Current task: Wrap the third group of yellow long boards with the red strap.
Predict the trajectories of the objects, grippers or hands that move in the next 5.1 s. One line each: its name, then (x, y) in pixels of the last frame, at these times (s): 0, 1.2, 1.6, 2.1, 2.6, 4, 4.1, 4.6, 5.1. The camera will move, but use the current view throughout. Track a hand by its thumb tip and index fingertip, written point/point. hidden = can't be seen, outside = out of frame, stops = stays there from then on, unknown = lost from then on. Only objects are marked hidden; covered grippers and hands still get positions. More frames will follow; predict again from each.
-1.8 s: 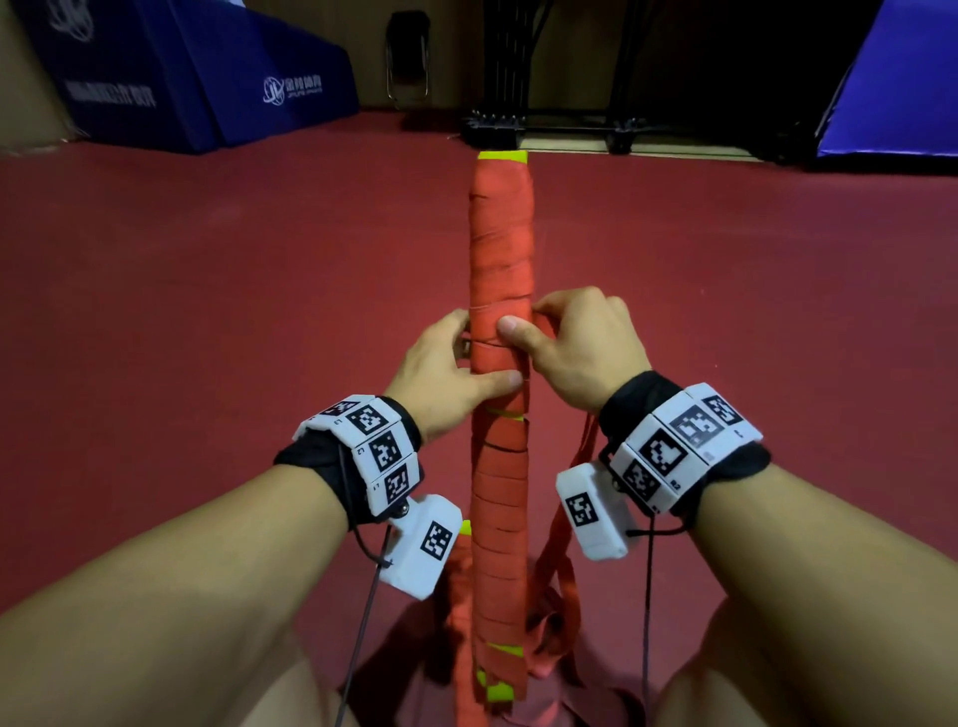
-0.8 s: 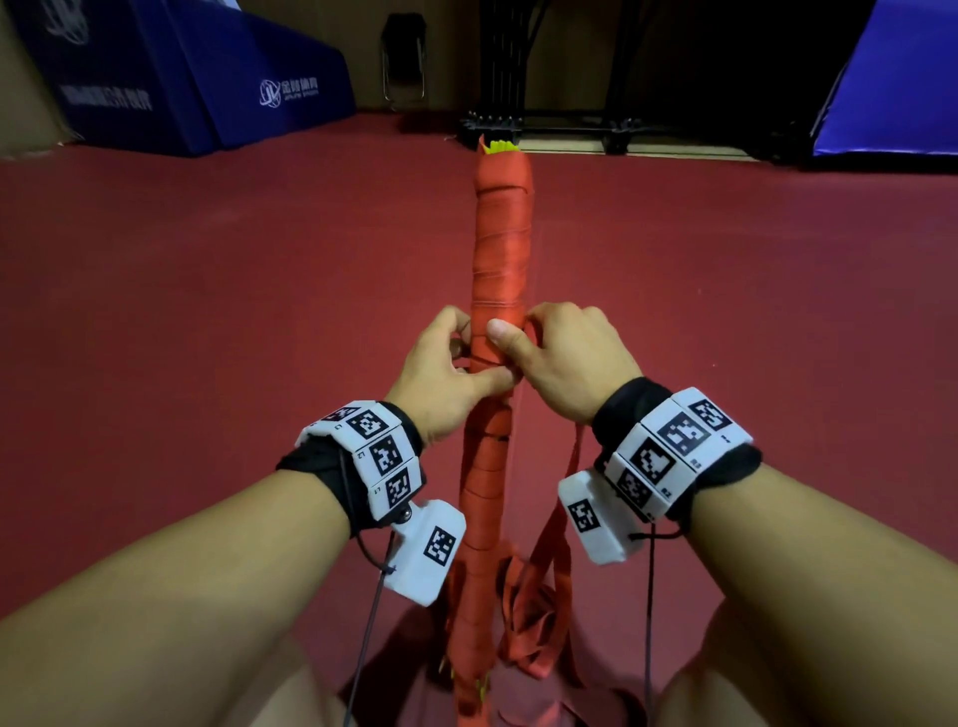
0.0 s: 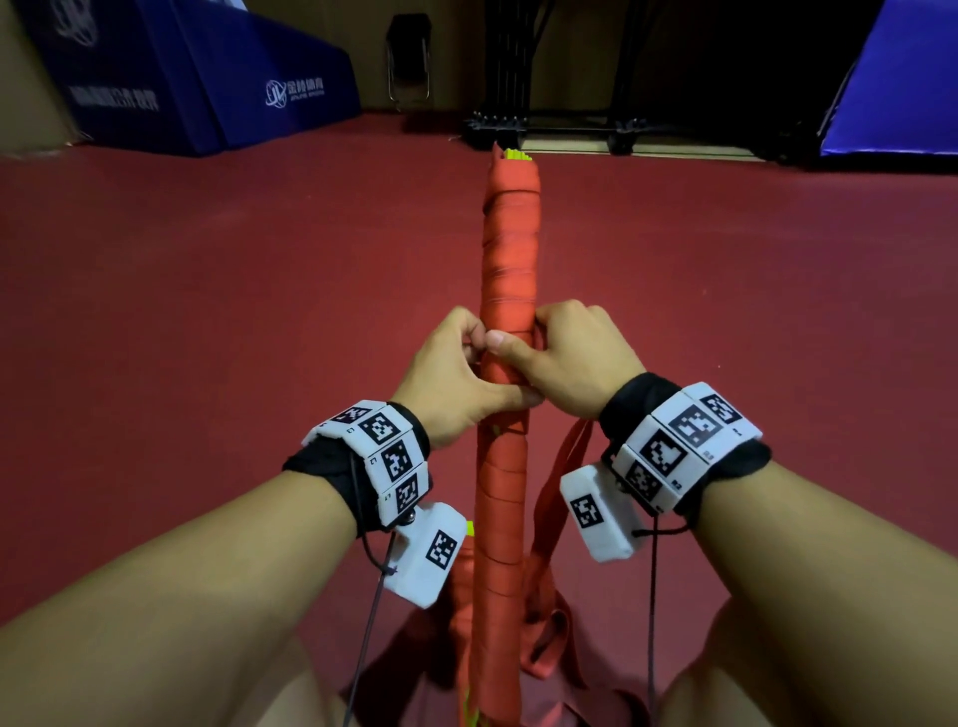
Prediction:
bundle of yellow boards wrapped in red: (504, 408) (499, 392) (500, 400) (499, 396) (499, 402) (495, 395) stops
long red strap: (548, 525) (551, 525) (547, 515) (546, 523) (553, 529) (556, 537) (554, 543) (547, 521) (556, 477)
left hand: (540, 396)/(483, 353) (513, 362)/(496, 334) (516, 371)/(499, 322) (513, 376)/(503, 334) (530, 394)/(497, 326) (506, 356)/(493, 315) (510, 369)/(495, 329) (516, 347)/(487, 331) (516, 302)/(488, 329)
right hand: (483, 333)/(525, 361) (494, 325)/(525, 366) (465, 339)/(503, 358) (495, 314)/(522, 364) (485, 323)/(507, 358) (473, 321)/(516, 355) (460, 328)/(510, 361) (480, 351)/(488, 369) (468, 376)/(489, 344)

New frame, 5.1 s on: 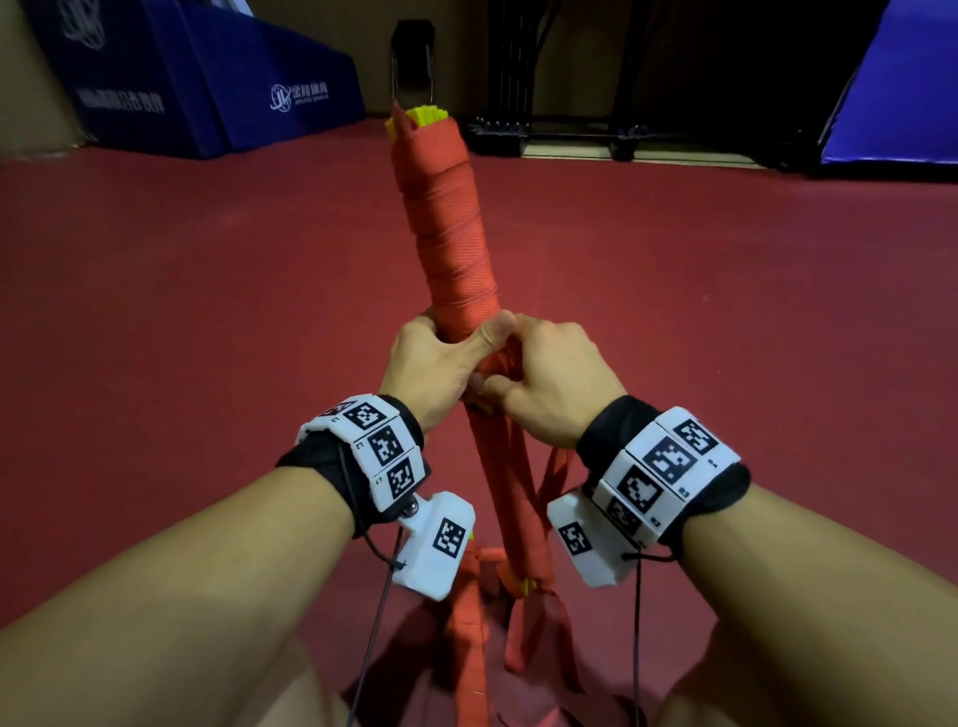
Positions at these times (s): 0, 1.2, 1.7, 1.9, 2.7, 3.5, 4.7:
bundle of yellow boards wrapped in red: (488, 397) (494, 395) (488, 391) (483, 393) (475, 372) (485, 377) (462, 373)
long red strap: (555, 480) (564, 476) (548, 510) (541, 518) (551, 505) (547, 493) (529, 488)
left hand: (517, 306)/(489, 332) (519, 358)/(479, 317) (511, 339)/(473, 309) (511, 340)/(468, 312) (494, 312)/(471, 304) (486, 335)/(490, 334) (495, 321)/(470, 308)
right hand: (469, 379)/(490, 348) (480, 374)/(505, 358) (473, 377)/(507, 366) (465, 370)/(501, 364) (483, 341)/(526, 365) (463, 367)/(504, 357) (477, 362)/(478, 389)

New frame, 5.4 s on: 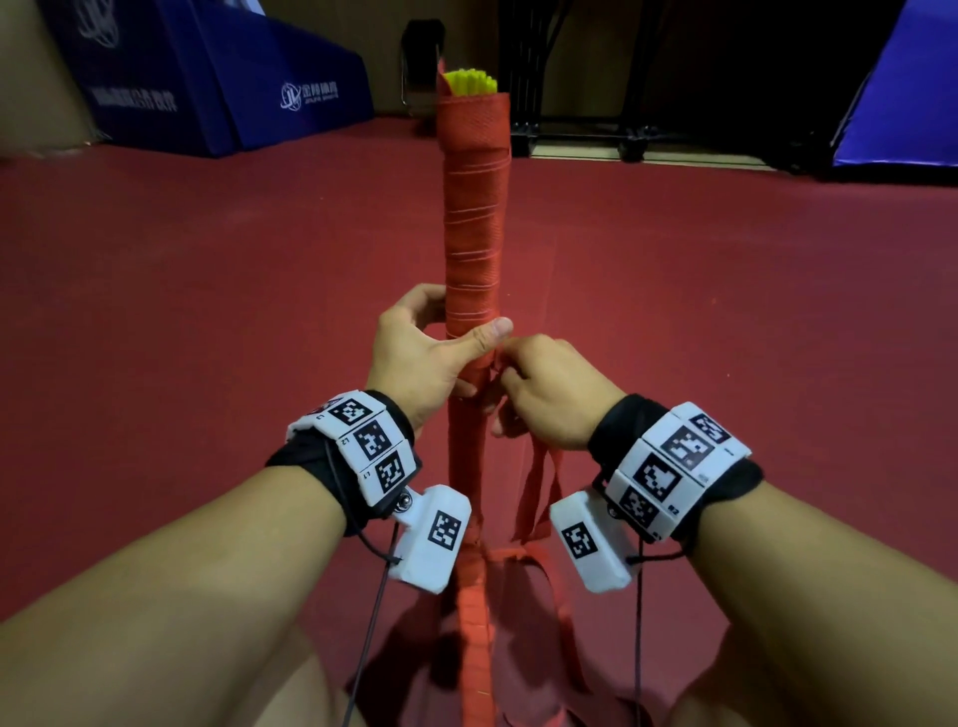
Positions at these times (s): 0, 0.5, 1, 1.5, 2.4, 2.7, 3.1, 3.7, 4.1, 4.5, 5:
bundle of yellow boards wrapped in red: (472, 375) (475, 378) (485, 379) (481, 375) (506, 366) (516, 348) (520, 350) (513, 356) (513, 361) (515, 370) (519, 378)
long red strap: (534, 487) (563, 502) (570, 487) (559, 529) (576, 480) (573, 486) (566, 493) (588, 463) (587, 464) (586, 459) (599, 460)
left hand: (505, 322)/(469, 305) (518, 318)/(468, 315) (496, 336)/(496, 321) (496, 334)/(477, 298) (505, 319)/(516, 321) (510, 379)/(534, 345) (529, 385)/(522, 336) (539, 389)/(508, 344) (546, 406)/(506, 357) (553, 399)/(532, 358) (551, 411)/(518, 366)
right hand: (515, 373)/(494, 395) (459, 375)/(493, 377) (485, 358)/(508, 371) (489, 348)/(518, 375) (485, 351)/(519, 371) (503, 336)/(533, 352) (523, 319)/(537, 353) (508, 331)/(539, 367) (510, 338)/(543, 366) (523, 340)/(544, 371) (499, 339)/(549, 377)

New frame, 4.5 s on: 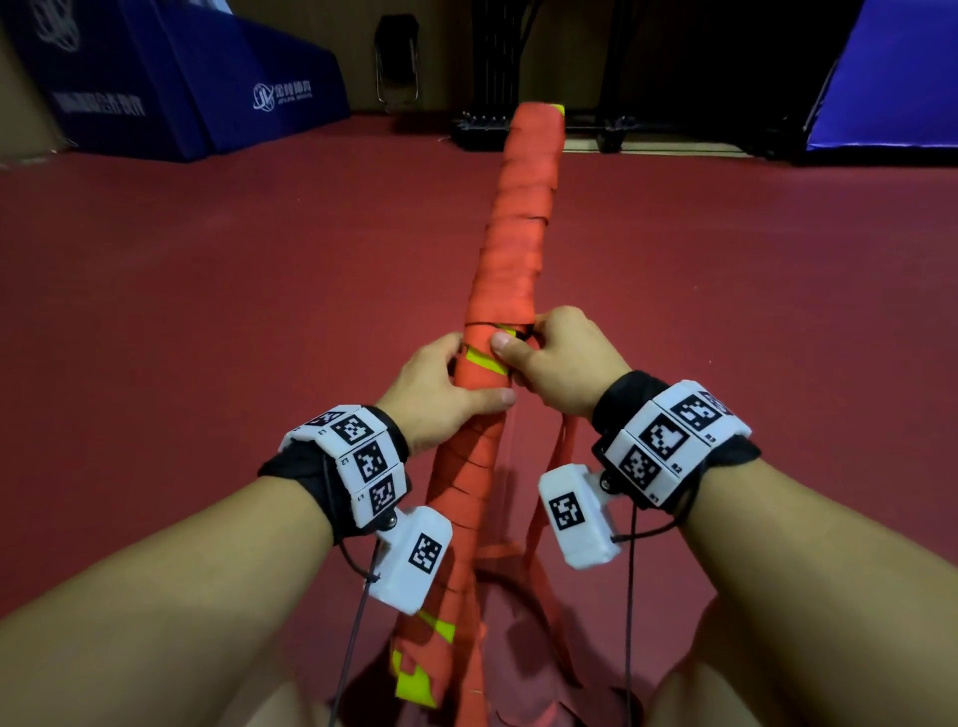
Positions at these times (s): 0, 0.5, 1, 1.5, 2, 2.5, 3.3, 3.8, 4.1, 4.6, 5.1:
long red strap: (561, 453) (572, 453) (571, 458) (557, 511) (578, 449) (575, 448) (580, 451) (566, 454) (576, 448) (569, 451) (566, 450)
left hand: (522, 395)/(503, 354) (522, 406)/(490, 363) (503, 413)/(485, 374) (517, 413)/(508, 372) (529, 405)/(493, 385) (527, 396)/(500, 354) (497, 391)/(491, 365) (518, 386)/(474, 354) (505, 391)/(473, 354) (509, 382)/(466, 337) (492, 386)/(488, 350)
right hand: (493, 336)/(517, 366) (468, 336)/(520, 372) (489, 348)/(519, 368) (487, 348)/(524, 377) (477, 346)/(508, 374) (478, 341)/(507, 366) (500, 333)/(544, 354) (478, 334)/(534, 367) (483, 330)/(525, 367) (476, 344)/(523, 373) (485, 337)/(514, 373)

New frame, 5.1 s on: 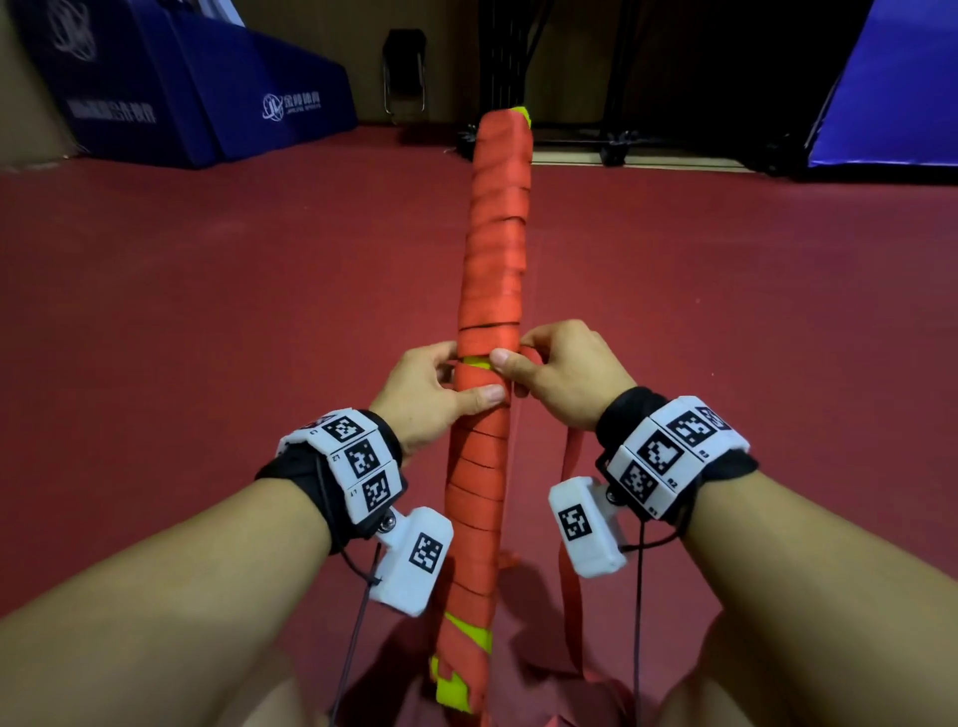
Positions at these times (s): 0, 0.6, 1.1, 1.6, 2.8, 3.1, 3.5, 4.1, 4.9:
long red strap: (572, 462) (567, 465) (568, 467) (551, 467) (571, 467) (552, 481) (565, 467) (573, 475) (576, 472)
left hand: (499, 397)/(495, 362) (509, 395)/(474, 362) (510, 403)/(465, 364) (499, 413)/(472, 363) (524, 395)/(507, 379) (527, 406)/(511, 372) (522, 414)/(500, 366) (517, 420)/(466, 384) (520, 414)/(471, 362)
right hand: (492, 349)/(520, 384) (482, 360)/(511, 372) (466, 357)/(518, 384) (488, 345)/(510, 377) (484, 355)/(519, 388) (483, 365)/(504, 392) (494, 357)/(520, 385) (463, 368)/(530, 397) (499, 341)/(523, 394)

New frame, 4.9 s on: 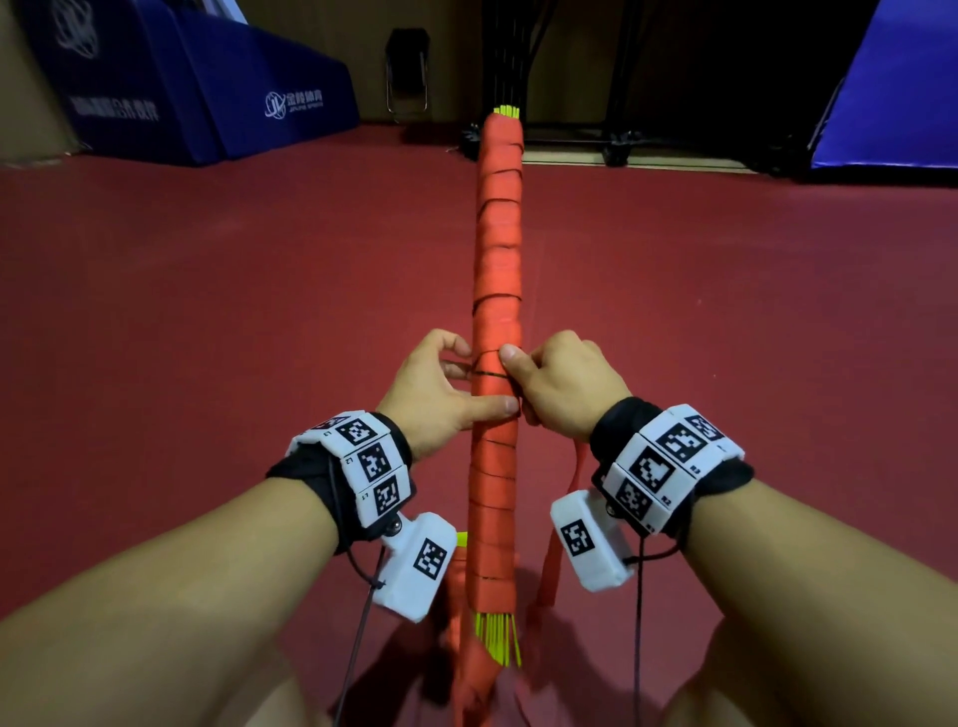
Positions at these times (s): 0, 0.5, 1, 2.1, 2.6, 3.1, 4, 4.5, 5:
long red strap: (581, 472) (569, 480) (564, 479) (570, 469) (547, 492) (568, 477) (587, 466) (561, 490) (571, 498)
left hand: (524, 413)/(475, 361) (532, 401)/(502, 357) (490, 401)/(496, 346) (486, 366)/(480, 334) (481, 377)/(493, 366) (498, 378)/(498, 362) (515, 402)/(503, 349) (490, 408)/(490, 365) (496, 398)/(488, 355)
right hand: (504, 340)/(527, 394) (492, 349)/(523, 395) (502, 342)/(526, 397) (503, 347)/(530, 398) (488, 365)/(504, 392) (505, 363)/(517, 393) (484, 365)/(514, 382) (500, 407)/(500, 391) (495, 392)/(493, 385)

